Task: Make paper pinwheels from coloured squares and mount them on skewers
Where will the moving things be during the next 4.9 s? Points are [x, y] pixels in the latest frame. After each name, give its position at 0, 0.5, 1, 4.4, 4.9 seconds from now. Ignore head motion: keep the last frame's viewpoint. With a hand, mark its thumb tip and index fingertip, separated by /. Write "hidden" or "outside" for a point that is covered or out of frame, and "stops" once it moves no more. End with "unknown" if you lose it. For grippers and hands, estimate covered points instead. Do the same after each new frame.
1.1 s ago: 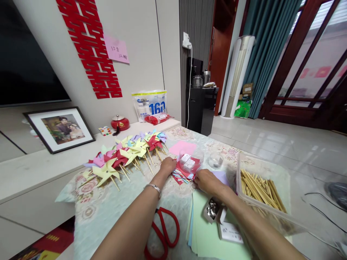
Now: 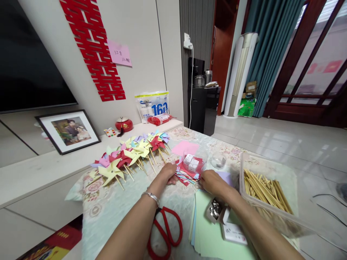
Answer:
purple paper square: [225, 178] [225, 178] [225, 178] [228, 180] [218, 172]
left hand: [179, 164]/[176, 165] [170, 163]/[169, 163] [181, 200]/[178, 190] [217, 181]/[218, 174] [213, 176]/[210, 171]
right hand: [203, 181]/[202, 184] [203, 182]/[203, 186] [199, 169]/[198, 169] unknown

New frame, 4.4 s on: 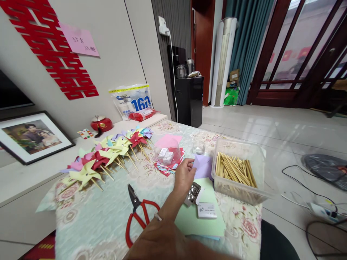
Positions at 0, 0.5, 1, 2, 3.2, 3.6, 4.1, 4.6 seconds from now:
purple paper square: [202, 166] [190, 160] [143, 196] [148, 187] [149, 203] [150, 200] [158, 197] [155, 199]
left hand: [194, 169]/[195, 162] [187, 165]/[186, 160] [145, 195]/[146, 183] [151, 200]/[138, 177] [150, 197]/[154, 183] [152, 195]/[148, 183] [156, 198]/[162, 190] [159, 197]/[160, 194]

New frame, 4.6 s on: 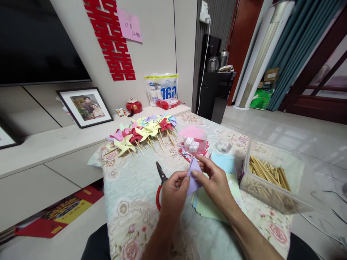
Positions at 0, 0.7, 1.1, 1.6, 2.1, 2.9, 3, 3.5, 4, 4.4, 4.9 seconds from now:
purple paper square: [194, 176] [192, 178] [195, 174] [197, 171] [193, 171] [189, 178] [189, 177] [190, 178] [188, 171] [174, 165] [156, 171]
red-handled scissors: [163, 181] [163, 181] [163, 181] [163, 181] [163, 181] [163, 181] [163, 181] [163, 181] [163, 181] [163, 181] [157, 214]
left hand: [191, 177]/[191, 175] [191, 176]/[189, 179] [193, 178]/[190, 178] [190, 178]/[194, 178] [190, 179]/[195, 173] [186, 176]/[183, 176] [186, 175]/[183, 174] [188, 176]/[188, 174] [187, 172]/[184, 172] [170, 168]/[168, 169] [154, 169]/[152, 157]
right hand: [194, 171]/[195, 155] [193, 173]/[191, 162] [196, 167]/[194, 162] [197, 167]/[194, 163] [193, 172]/[192, 166] [191, 174]/[189, 176] [191, 173]/[190, 178] [192, 172]/[191, 176] [194, 170]/[193, 173] [190, 173]/[187, 170] [170, 201]/[166, 193]

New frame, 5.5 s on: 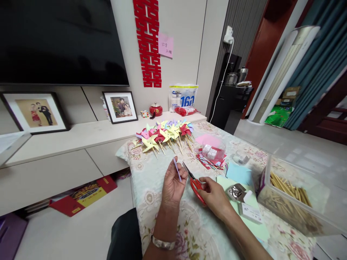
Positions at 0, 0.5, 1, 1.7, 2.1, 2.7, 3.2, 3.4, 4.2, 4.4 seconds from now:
purple paper square: [177, 170] [196, 186] [190, 240] outside outside outside outside outside outside outside
red-handled scissors: [195, 183] [228, 226] [220, 239] [217, 236] [217, 236] [213, 238] [199, 219] [199, 216] stops
left hand: [178, 163]/[176, 158] [192, 187]/[188, 185] [189, 240]/[183, 230] [194, 254]/[198, 252] outside/[204, 251] [187, 254]/[180, 231] outside/[195, 259] outside outside outside
right hand: [199, 189]/[198, 182] [236, 252]/[223, 241] [229, 256]/[224, 239] [218, 253]/[213, 254] [216, 255]/[212, 259] [231, 257]/[219, 235] [219, 240]/[210, 234] outside outside outside

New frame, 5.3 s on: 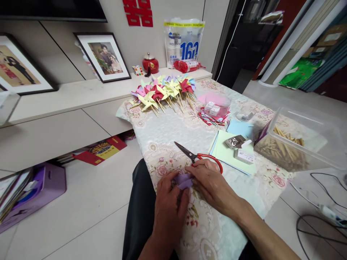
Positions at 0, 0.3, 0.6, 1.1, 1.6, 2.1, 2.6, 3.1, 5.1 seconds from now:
purple paper square: [184, 181] [185, 182] [184, 181] [184, 183] [182, 178] [188, 186] [185, 192] [186, 183] [183, 167]
left hand: [184, 190]/[187, 185] [179, 190]/[176, 177] [179, 195]/[180, 183] [182, 198]/[184, 185] [178, 197]/[182, 183] [182, 195]/[168, 175] [191, 196]/[188, 192] [183, 179]/[186, 178] [178, 161]/[177, 161]
right hand: [196, 179]/[183, 169] [193, 178]/[187, 174] [193, 179]/[186, 174] [193, 184]/[184, 178] [191, 192]/[184, 182] [204, 186]/[194, 179] [195, 192]/[192, 195] [210, 175]/[202, 161] unknown

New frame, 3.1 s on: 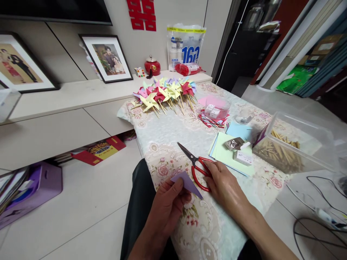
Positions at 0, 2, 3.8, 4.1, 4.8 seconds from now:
purple paper square: [187, 183] [184, 167] [183, 167] [186, 169] [192, 170]
red-handled scissors: [197, 164] hidden hidden hidden [238, 200]
left hand: [184, 178]/[186, 178] [179, 161]/[178, 161] [179, 161]/[180, 164] [180, 163]/[178, 164] [186, 165]/[186, 166]

